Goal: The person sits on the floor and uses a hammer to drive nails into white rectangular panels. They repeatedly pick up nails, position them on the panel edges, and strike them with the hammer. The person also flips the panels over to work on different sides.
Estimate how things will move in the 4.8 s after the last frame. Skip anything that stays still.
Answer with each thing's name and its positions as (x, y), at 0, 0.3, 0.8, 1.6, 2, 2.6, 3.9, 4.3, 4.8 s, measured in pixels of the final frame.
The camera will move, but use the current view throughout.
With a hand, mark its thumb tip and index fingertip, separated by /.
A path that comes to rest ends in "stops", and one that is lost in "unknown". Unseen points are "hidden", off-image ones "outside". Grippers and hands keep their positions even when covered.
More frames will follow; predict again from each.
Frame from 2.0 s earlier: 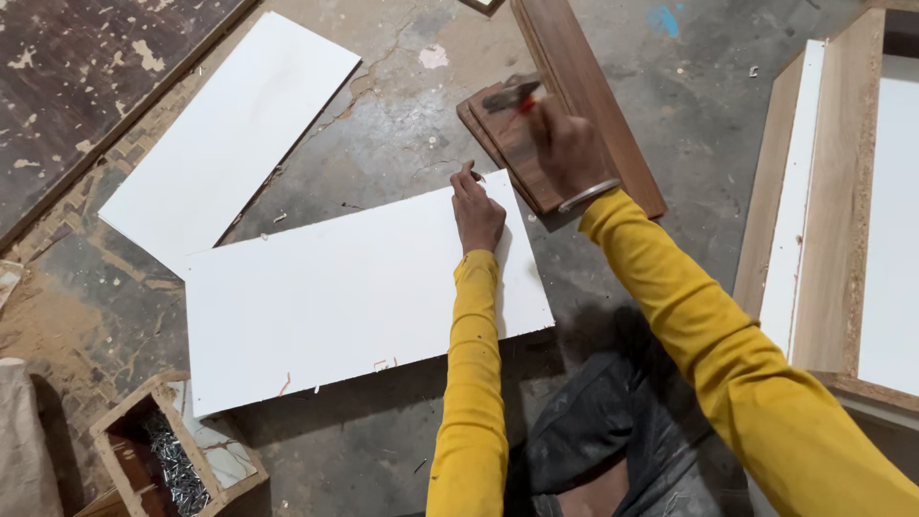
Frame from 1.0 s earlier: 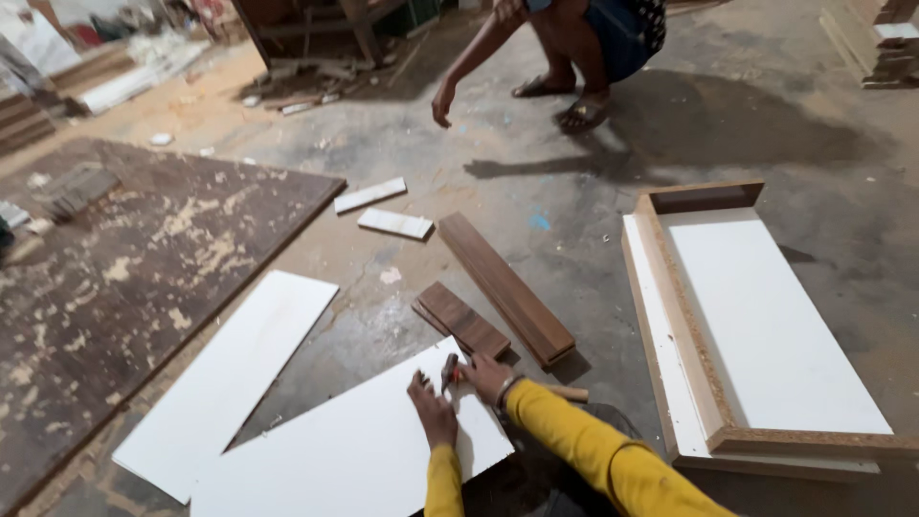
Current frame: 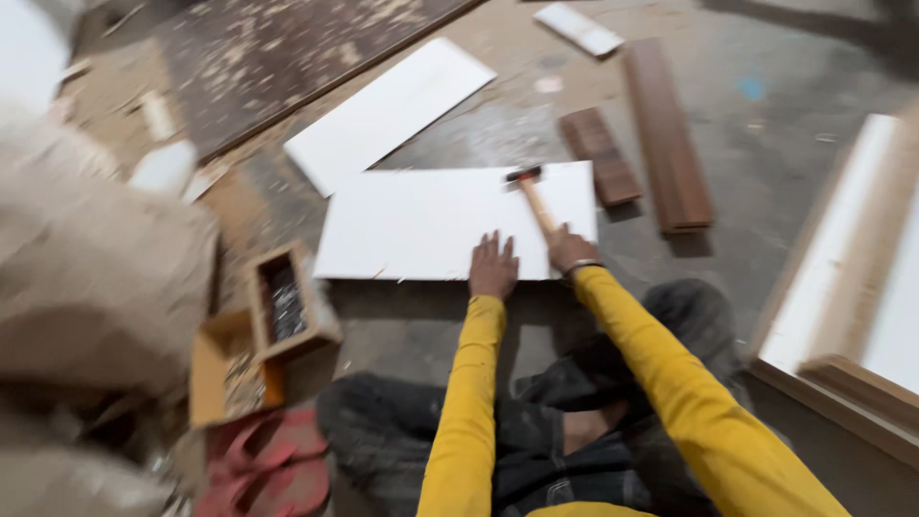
hammer with wooden handle: (538, 205) (542, 212) (543, 212) (663, 239) (615, 261) (616, 276) stops
white panel with wooden side: (457, 223) (457, 223) (457, 223) (457, 223) (457, 223) (448, 203) (486, 180) (485, 185) (491, 203)
left hand: (521, 251)/(511, 226) (389, 278)/(384, 274) (298, 310)/(299, 301) (291, 309)/(284, 303) (498, 271)/(478, 291) (483, 277)/(460, 272) (483, 317)/(484, 310) (526, 303)/(525, 280) (458, 294)/(420, 284)
right hand: (543, 229)/(562, 219) (543, 245)/(563, 227) (548, 247)/(566, 231) (647, 272)/(665, 265) (594, 268)/(619, 244) (538, 313)/(556, 297) (576, 151)/(577, 141) (573, 173)/(574, 161) (573, 190)/(573, 180)

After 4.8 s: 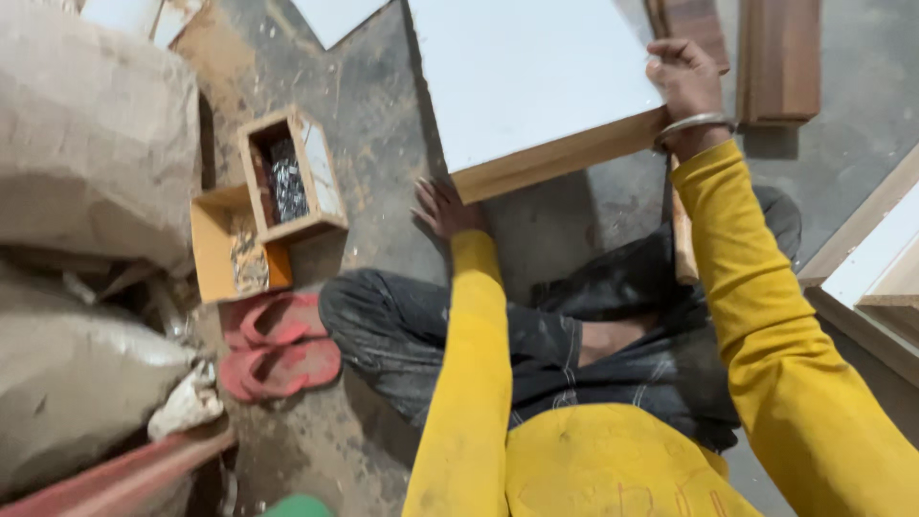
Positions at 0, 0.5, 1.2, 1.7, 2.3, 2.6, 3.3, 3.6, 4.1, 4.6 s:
hammer with wooden handle: (681, 223) (681, 223) (681, 223) (681, 223) (681, 223) (681, 223) (681, 223) (681, 223) (681, 223) (675, 167)
white panel with wooden side: (534, 72) (526, 90) (511, 69) (518, 78) (512, 91) stops
left hand: (479, 184)/(436, 169) (496, 217)/(452, 210) (413, 163)/(383, 142) (414, 177)/(380, 166) (408, 210)/(410, 211) (412, 212)/(413, 214) (410, 223)/(395, 222) (322, 177)/(317, 177) (292, 194)/(289, 193) (490, 195)/(489, 183)
right hand: (646, 58)/(649, 44) (628, 119)/(629, 104) (620, 148)/(616, 137) (621, 145)/(615, 135) (619, 145)/(616, 135) (618, 145)/(616, 134) (610, 148)/(609, 135) (585, 181)/(584, 167) (560, 227)/(578, 170) (621, 211)/(645, 169)

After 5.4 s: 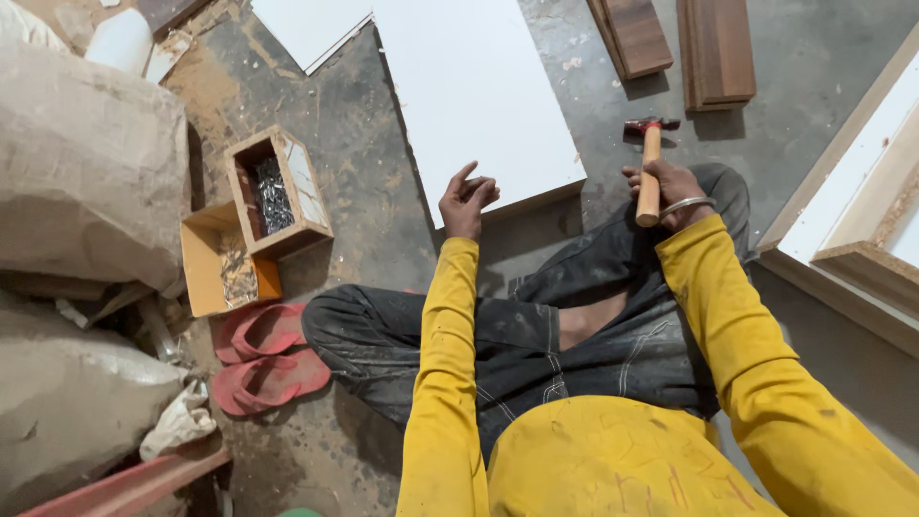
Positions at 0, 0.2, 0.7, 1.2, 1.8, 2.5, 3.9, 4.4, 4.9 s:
hammer with wooden handle: (650, 168) (646, 172) (646, 195) (629, 197) (552, 218) (540, 217) (568, 190) (597, 121) (566, 188)
left hand: (489, 178)/(480, 161) (491, 179)/(490, 173) (503, 189)/(501, 183) (503, 192)/(502, 188) (502, 195)/(499, 189) (501, 196)/(500, 189) (463, 194)/(441, 169) (463, 196)/(456, 173) (512, 202)/(507, 193)
right hand: (641, 157)/(629, 159) (635, 162)/(625, 165) (641, 179)/(626, 182) (623, 217)/(618, 205) (570, 252)/(575, 235) (565, 249)/(569, 229) (573, 235)/(587, 226) (597, 182)/(604, 185) (577, 216)/(582, 231)

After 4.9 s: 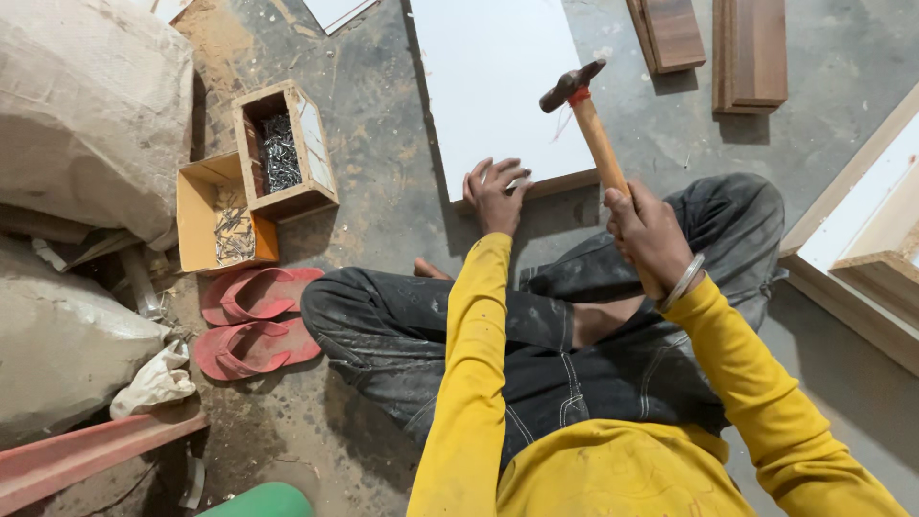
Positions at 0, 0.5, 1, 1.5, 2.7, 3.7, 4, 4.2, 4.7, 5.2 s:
hammer with wooden handle: (605, 161) (570, 189) (563, 189) (569, 179) (562, 199) (577, 199) (643, 171) (674, 178) (642, 184) (628, 206)
left hand: (532, 184)/(528, 174) (530, 181)/(527, 171) (532, 184)/(527, 171) (499, 179)/(506, 161) (458, 161)/(440, 155) (453, 158)/(438, 150) (459, 159)/(435, 153) (549, 188)/(554, 156) (544, 182)/(535, 155) (529, 169)/(509, 140)
right hand: (609, 194)/(611, 211) (586, 225)/(600, 223) (582, 231)/(598, 230) (587, 221)/(599, 218) (584, 216)/(602, 210) (598, 229)/(611, 220) (649, 215)/(658, 203) (679, 207)/(689, 182) (638, 232)/(654, 224) (629, 244)/(648, 242)

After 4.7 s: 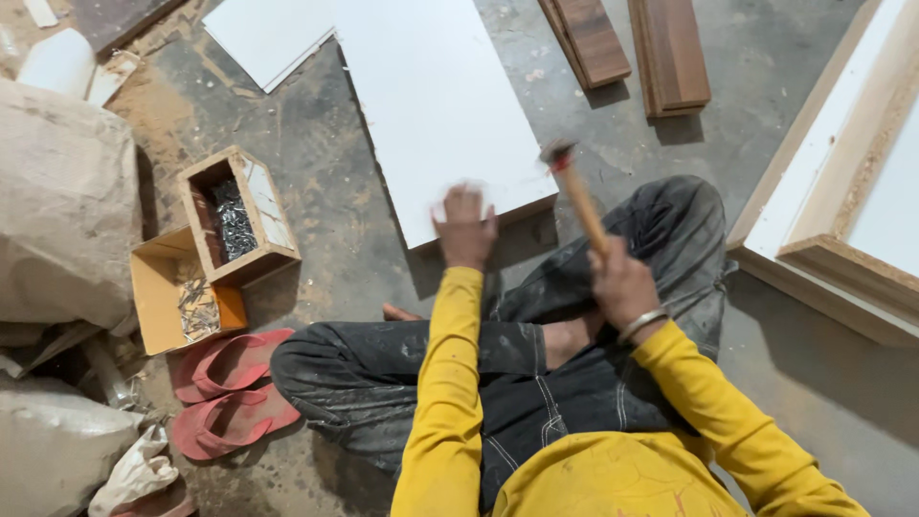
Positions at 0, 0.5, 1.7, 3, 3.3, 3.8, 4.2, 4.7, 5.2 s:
hammer with wooden handle: (583, 207) (574, 231) (593, 206) stops
white panel with wooden side: (438, 108) (438, 108) (438, 108) (448, 97) (439, 102) (430, 99) (422, 105) (429, 106) (420, 104)
long brown wooden plank: (672, 52) (672, 52) (672, 52) outside (526, 54) (513, 86) (501, 56) (504, 49) (497, 65)
left hand: (498, 209)/(484, 185) (481, 200)/(456, 175) (479, 203)/(458, 180) (390, 226)/(411, 236) (370, 233)/(389, 238) (347, 229)/(363, 227) (337, 232)/(354, 230) (343, 231)/(362, 233) (337, 237)/(356, 234)
right hand: (591, 249)/(605, 239) (584, 262)/(602, 258) (634, 153)/(649, 133) (610, 116)/(627, 106) (569, 166)/(582, 136) (535, 174)/(542, 137) (517, 177)/(526, 131) (491, 163)/(504, 134) (511, 177)/(521, 143)

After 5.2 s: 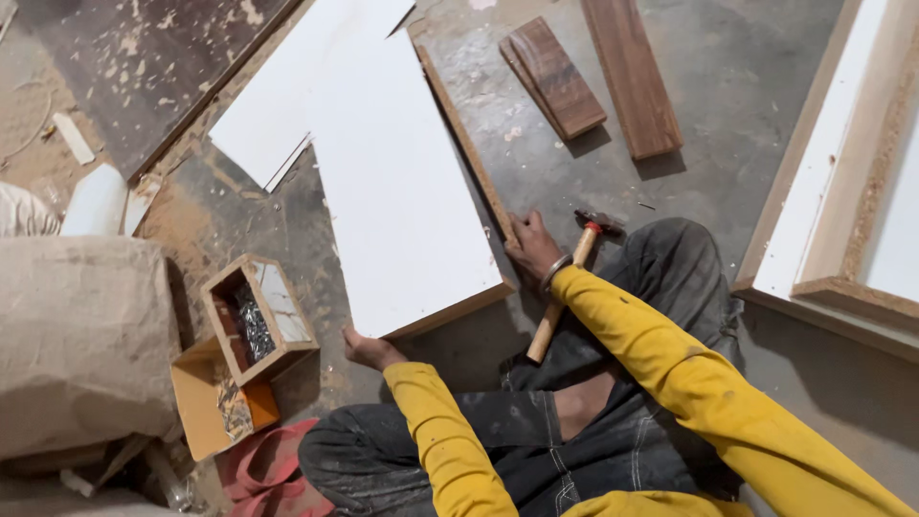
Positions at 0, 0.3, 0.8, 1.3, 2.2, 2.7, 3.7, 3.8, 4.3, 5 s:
long brown wooden plank: (467, 146) (469, 162) (493, 220) hidden hidden hidden hidden hidden hidden hidden
left hand: (346, 327)/(364, 320) (345, 326)/(363, 319) (352, 325)/(371, 318) (359, 326)/(376, 321) (394, 286)/(366, 291) (409, 292)/(380, 289) (247, 339)/(246, 331) (255, 334)/(252, 327) (249, 334)/(250, 333) (456, 299)/(459, 290)
right hand: (502, 244)/(506, 209) (494, 244)/(497, 208) (484, 228)/(477, 201) (490, 227)/(483, 203) (512, 279)/(516, 263) (509, 271)/(511, 259) (518, 272)/(522, 260) (520, 271)/(524, 260) (520, 274)/(526, 269) (511, 276)/(512, 259)

